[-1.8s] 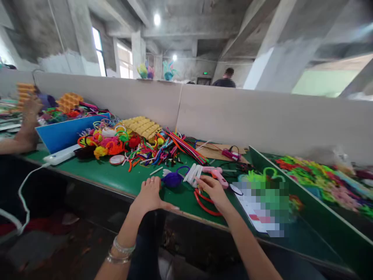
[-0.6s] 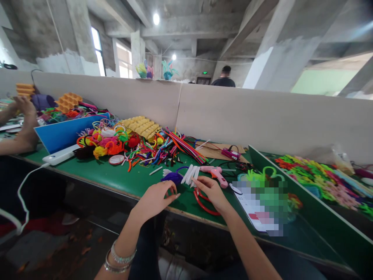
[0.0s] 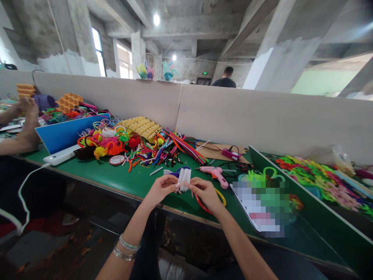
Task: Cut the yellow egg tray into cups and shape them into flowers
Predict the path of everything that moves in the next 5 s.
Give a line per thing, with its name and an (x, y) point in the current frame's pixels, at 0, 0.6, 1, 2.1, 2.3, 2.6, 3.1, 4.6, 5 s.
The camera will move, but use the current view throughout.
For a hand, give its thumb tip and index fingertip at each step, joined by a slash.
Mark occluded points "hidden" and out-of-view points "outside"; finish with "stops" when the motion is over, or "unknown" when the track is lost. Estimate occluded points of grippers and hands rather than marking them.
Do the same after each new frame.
white pipe cleaner bundle: (184, 179) (171, 173) (164, 180) (165, 189) (165, 189) (165, 189) (167, 189) stops
purple pipe cleaner craft with loop: (175, 176) (175, 176) (175, 176) (172, 183) stops
left hand: (180, 185)/(178, 181) (167, 178)/(165, 175) (158, 181)/(159, 179) (160, 187)/(163, 186) (160, 186)/(163, 185) (161, 186)/(164, 184) (163, 187)/(165, 183) (171, 190)/(168, 182) (172, 191)/(169, 185)
right hand: (188, 185)/(187, 189) (187, 179)/(183, 176) (181, 190)/(182, 167) (178, 192)/(180, 173) (178, 192)/(180, 172) (179, 198)/(180, 171) (178, 191)/(180, 171) (180, 195)/(174, 187) (182, 194)/(174, 188)

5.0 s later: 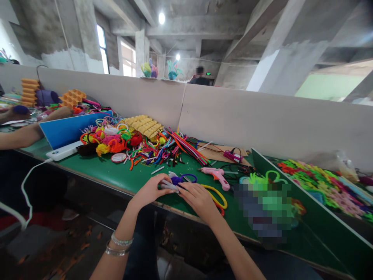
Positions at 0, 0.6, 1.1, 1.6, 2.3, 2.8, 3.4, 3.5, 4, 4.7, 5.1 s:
white pipe cleaner bundle: (169, 186) (171, 186) (170, 185) (171, 186) (172, 185) (173, 185) (172, 186) (172, 186) (172, 186) (174, 187) (178, 187)
purple pipe cleaner craft with loop: (178, 181) (179, 181) (178, 180) (178, 181) (180, 182) (180, 182) (179, 183) (179, 183) (179, 183) (182, 183) (185, 183)
left hand: (174, 191)/(171, 185) (175, 192)/(176, 177) (175, 190)/(176, 178) (176, 192)/(176, 175) (175, 189)/(177, 177) (176, 188)/(178, 178) (172, 187)/(176, 179) (172, 187)/(176, 178) (175, 189)/(178, 179) (172, 181)/(175, 177) (176, 187)/(178, 178)
right hand: (184, 195)/(176, 189) (184, 194)/(177, 191) (188, 196)/(177, 191) (189, 196)/(179, 190) (186, 190)/(189, 184) (185, 191)/(184, 176) (184, 192)/(183, 177) (184, 192)/(183, 177) (184, 192)/(183, 178) (186, 195)/(186, 179) (187, 193)/(190, 179)

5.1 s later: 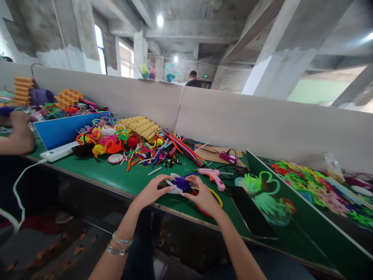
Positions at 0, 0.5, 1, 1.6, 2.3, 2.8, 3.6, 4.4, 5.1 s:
left hand: (172, 188)/(175, 179) (171, 188)/(173, 179) (172, 179)/(176, 178) (172, 177)/(174, 184) (168, 177)/(170, 180) (169, 180)/(170, 180) (169, 179)/(170, 178) (161, 172)/(162, 172) (166, 177)/(169, 176)
right hand: (184, 194)/(186, 179) (184, 192)/(187, 179) (184, 191)/(182, 180) (180, 196)/(176, 180) (191, 201)/(177, 181) (191, 204)/(175, 180) (192, 201)/(177, 178) (187, 203)/(176, 178) (190, 203)/(174, 178)

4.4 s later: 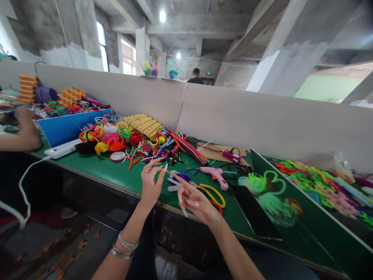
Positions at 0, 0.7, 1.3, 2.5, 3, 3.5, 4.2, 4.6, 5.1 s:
left hand: (164, 170)/(165, 171) (168, 175)/(171, 174) (169, 176)/(176, 173) (157, 167)/(157, 173) (152, 166)/(154, 159) (177, 194)/(177, 170) (173, 187)/(172, 166) (174, 186)/(176, 173) (176, 186)/(175, 171)
right hand: (190, 202)/(178, 177) (193, 202)/(177, 177) (194, 200)/(180, 175) (198, 191)/(185, 174) (194, 182)/(194, 184) (188, 193)/(188, 170) (185, 190)/(184, 171) (186, 189)/(187, 170) (185, 189)/(181, 174)

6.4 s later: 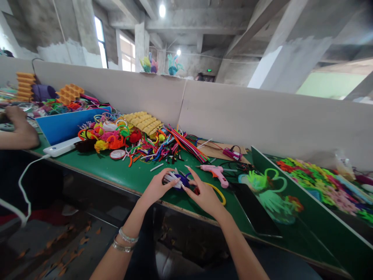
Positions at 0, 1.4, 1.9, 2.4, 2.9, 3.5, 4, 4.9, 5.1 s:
left hand: (178, 180)/(176, 172) (177, 180)/(175, 173) (177, 179)/(174, 173) (178, 180)/(174, 174) (178, 180)/(174, 174) (178, 186)/(175, 175) (177, 185)/(175, 174) (174, 179)/(172, 182) (174, 182)/(171, 181)
right hand: (186, 187)/(189, 166) (186, 187)/(186, 169) (185, 188)/(184, 180) (185, 188)/(183, 181) (184, 188)/(183, 182) (185, 188)/(183, 182) (185, 188)/(184, 181) (184, 190)/(181, 184) (185, 192)/(184, 182)

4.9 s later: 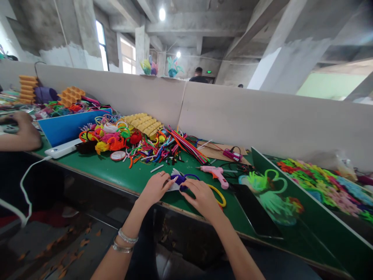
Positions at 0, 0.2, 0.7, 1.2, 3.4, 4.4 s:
left hand: (173, 181)/(171, 183) (174, 183)/(171, 182) (171, 191)/(170, 185) (172, 189)/(170, 187) (176, 188)/(169, 186) (168, 187)/(165, 186)
right hand: (184, 191)/(181, 185) (185, 193)/(183, 184) (182, 192)/(183, 171) (181, 190)/(183, 182) stops

